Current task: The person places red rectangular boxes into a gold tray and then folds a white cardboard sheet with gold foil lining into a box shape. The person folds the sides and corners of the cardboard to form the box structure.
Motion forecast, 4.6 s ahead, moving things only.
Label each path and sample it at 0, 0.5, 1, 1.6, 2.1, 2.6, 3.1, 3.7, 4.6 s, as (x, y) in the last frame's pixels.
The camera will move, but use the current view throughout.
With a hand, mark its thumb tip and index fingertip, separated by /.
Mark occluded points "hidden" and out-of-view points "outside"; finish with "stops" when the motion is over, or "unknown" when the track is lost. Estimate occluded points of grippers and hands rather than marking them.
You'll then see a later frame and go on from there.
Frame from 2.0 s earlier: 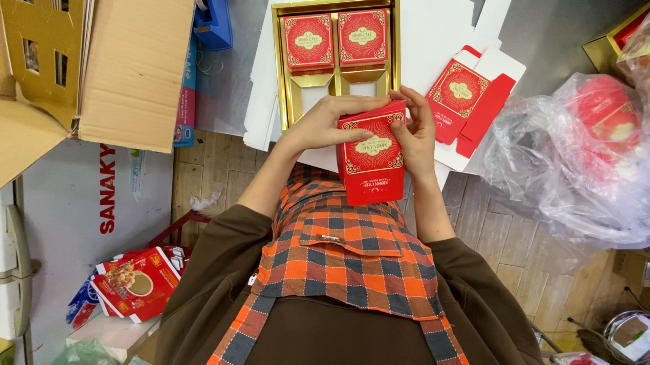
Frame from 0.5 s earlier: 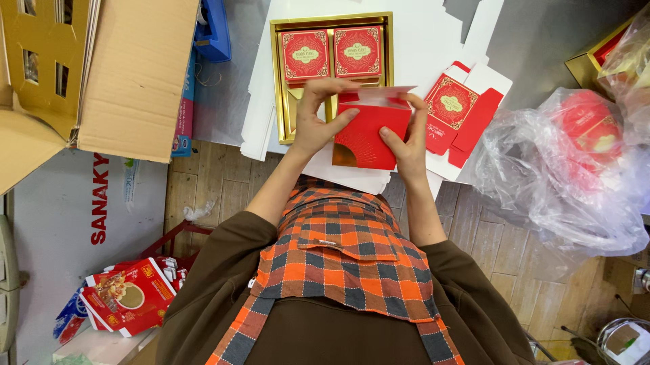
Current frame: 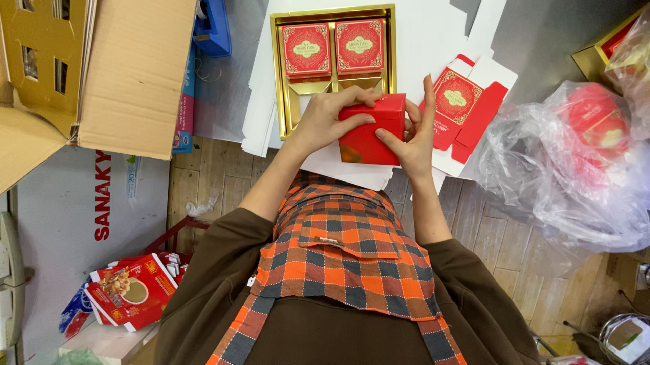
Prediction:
red mooncake box: (372, 129) (375, 135) hidden (307, 141) (315, 163) (308, 108) (298, 83) (310, 87) (375, 86)
left hand: (371, 118)/(367, 104) (371, 131)/(380, 101) (343, 93)/(344, 64) (343, 101)/(340, 72) (348, 116)/(352, 120) (340, 121)/(325, 98) (335, 121)/(331, 98) (333, 123)/(330, 99) (343, 123)/(345, 74)
right hand: (379, 130)/(430, 78) (387, 128)/(430, 80) (361, 128)/(389, 103) (368, 141)/(385, 96) (346, 188)/(346, 125) (362, 127)/(353, 81) (351, 122)/(349, 75) (347, 125)/(342, 77) (379, 89)/(390, 65)

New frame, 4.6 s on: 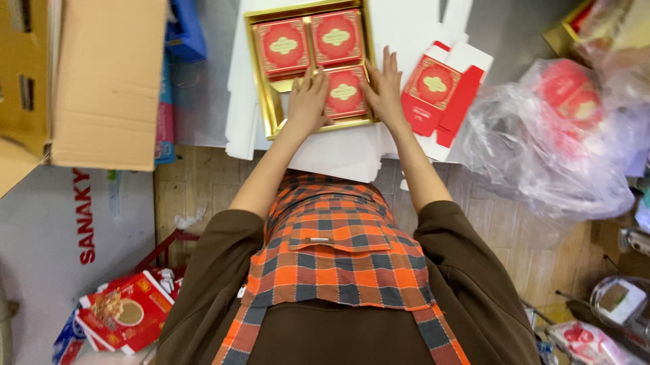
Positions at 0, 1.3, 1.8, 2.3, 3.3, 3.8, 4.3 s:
red mooncake box: (438, 91) (388, 110) (382, 101) (351, 135) (361, 140) (359, 132) (353, 103)
left hand: (329, 123)/(326, 74) (388, 114)/(394, 90) (371, 102)/(335, 45) (337, 101)/(329, 101) (348, 106)/(356, 90) (350, 126)/(356, 90) (341, 132)/(307, 55)
right hand: (362, 86)/(370, 61) (404, 104)/(418, 69) (397, 104)/(413, 72) (368, 128)/(379, 95) (370, 125)/(389, 81) (375, 119)/(396, 71) (393, 112)/(410, 56)

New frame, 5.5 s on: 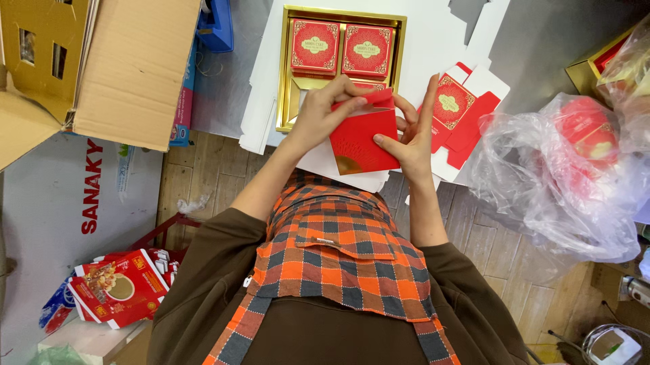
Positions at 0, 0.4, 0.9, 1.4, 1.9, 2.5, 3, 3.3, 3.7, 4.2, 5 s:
red mooncake box: (367, 87) (367, 87) (367, 87) (367, 87) (367, 87) (367, 87) (367, 87) (367, 87) (367, 87) (371, 105) (292, 137)
red mooncake box: (365, 135) (372, 135) (356, 101) (349, 89) (315, 90) (306, 84) (309, 85) (309, 84) (312, 92) (324, 101) (261, 133)
gold gift tray: (338, 74) (338, 74) (338, 74) (338, 74) (338, 74) (338, 74) (338, 74) (338, 74) (338, 74) (354, 73) (296, 75)
left hand: (362, 103)/(360, 99) (368, 131)/(378, 104) (345, 137)/(320, 50) (342, 149)/(313, 88) (291, 111)/(285, 91) (287, 100)/(279, 75) (286, 98)/(280, 74) (296, 99)/(280, 76) (298, 107)/(274, 77) (308, 118)/(287, 87) (250, 171)/(177, 110)
right hand: (375, 135)/(437, 79) (386, 132)/(427, 81) (370, 159)/(404, 82) (377, 87)/(389, 72) (313, 116)/(313, 53) (309, 110)/(293, 70) (303, 108)/(290, 72) (296, 111)/(289, 72) (299, 110)/(289, 78) (390, 107)/(418, 79) (402, 127)/(408, 66)

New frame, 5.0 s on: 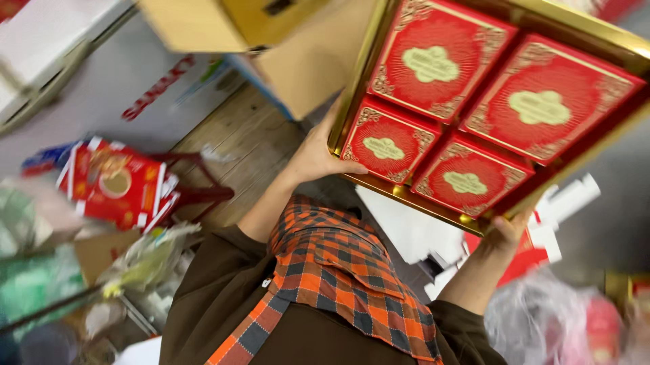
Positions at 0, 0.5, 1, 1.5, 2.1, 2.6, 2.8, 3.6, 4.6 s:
red mooncake box: (466, 181) (212, 110) outside hidden hidden hidden hidden hidden hidden
red mooncake box: (385, 147) (164, 101) outside hidden hidden hidden hidden hidden hidden
gold gift tray: (454, 126) (214, 57) outside hidden hidden hidden hidden hidden hidden
stack of flat red box blanks: (518, 248) (518, 248) (518, 248) (518, 248) (518, 248) (518, 248) (518, 248) (474, 180) (581, 212)
white cardboard sheet with gold foil lining: (416, 225) (416, 225) (416, 225) (416, 225) (416, 225) (416, 225) (416, 225) (416, 225) (477, 147)
left hand: (365, 172)/(346, 90) (181, 159)/(174, 139) outside unknown
right hand: (501, 217)/(531, 173) (294, 150)/(315, 106) (222, 167)/(227, 138) (179, 214)/(172, 197) (247, 155)/(247, 141) (402, 191)/(406, 182) (425, 207)/(430, 198) (480, 192)/(490, 195) (412, 235)/(446, 202)

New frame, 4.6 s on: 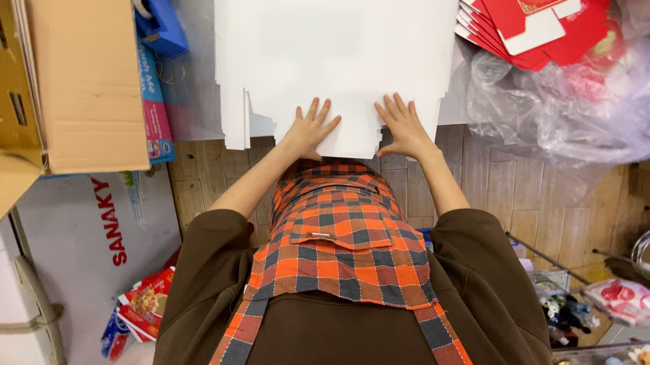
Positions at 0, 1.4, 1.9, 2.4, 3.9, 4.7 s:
white cardboard sheet with gold foil lining: (335, 46) outside (322, 2) (322, 1) (326, 54) (330, 54)
left hand: (318, 163)/(339, 118) (333, 79)/(321, 35) (314, 95)/(315, 39) (317, 90)/(316, 65) (322, 118)/(317, 92) (317, 127)/(317, 100)
right hand: (380, 156)/(378, 104) (331, 86)/(344, 43) (338, 98)/(346, 44) (343, 87)/(347, 65) (348, 116)/(348, 95) (344, 131)/(349, 100)

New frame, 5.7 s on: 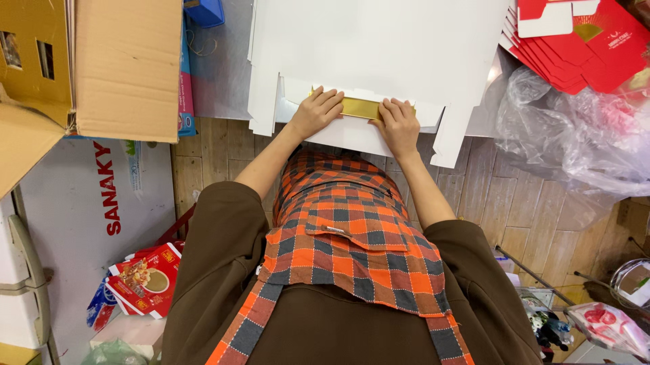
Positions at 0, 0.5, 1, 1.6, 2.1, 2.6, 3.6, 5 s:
white cardboard sheet with gold foil lining: (374, 35) (371, 33) (374, 20) (378, 22) (374, 18) (473, 73) (396, 48) (396, 30)
left hand: (343, 116)/(339, 104) (342, 101)/(343, 89) (337, 93)/(347, 61) (353, 85)/(351, 48) (332, 99)/(332, 98) (359, 136)/(345, 139) (339, 108)/(334, 69) (380, 44)/(367, 50)
right hand: (371, 122)/(381, 103) (378, 111)/(382, 98) (380, 99)/(386, 74) (374, 92)/(388, 57) (458, 79)/(471, 59) (622, 96)/(617, 78) (415, 139)/(397, 130) (363, 102)/(368, 71)

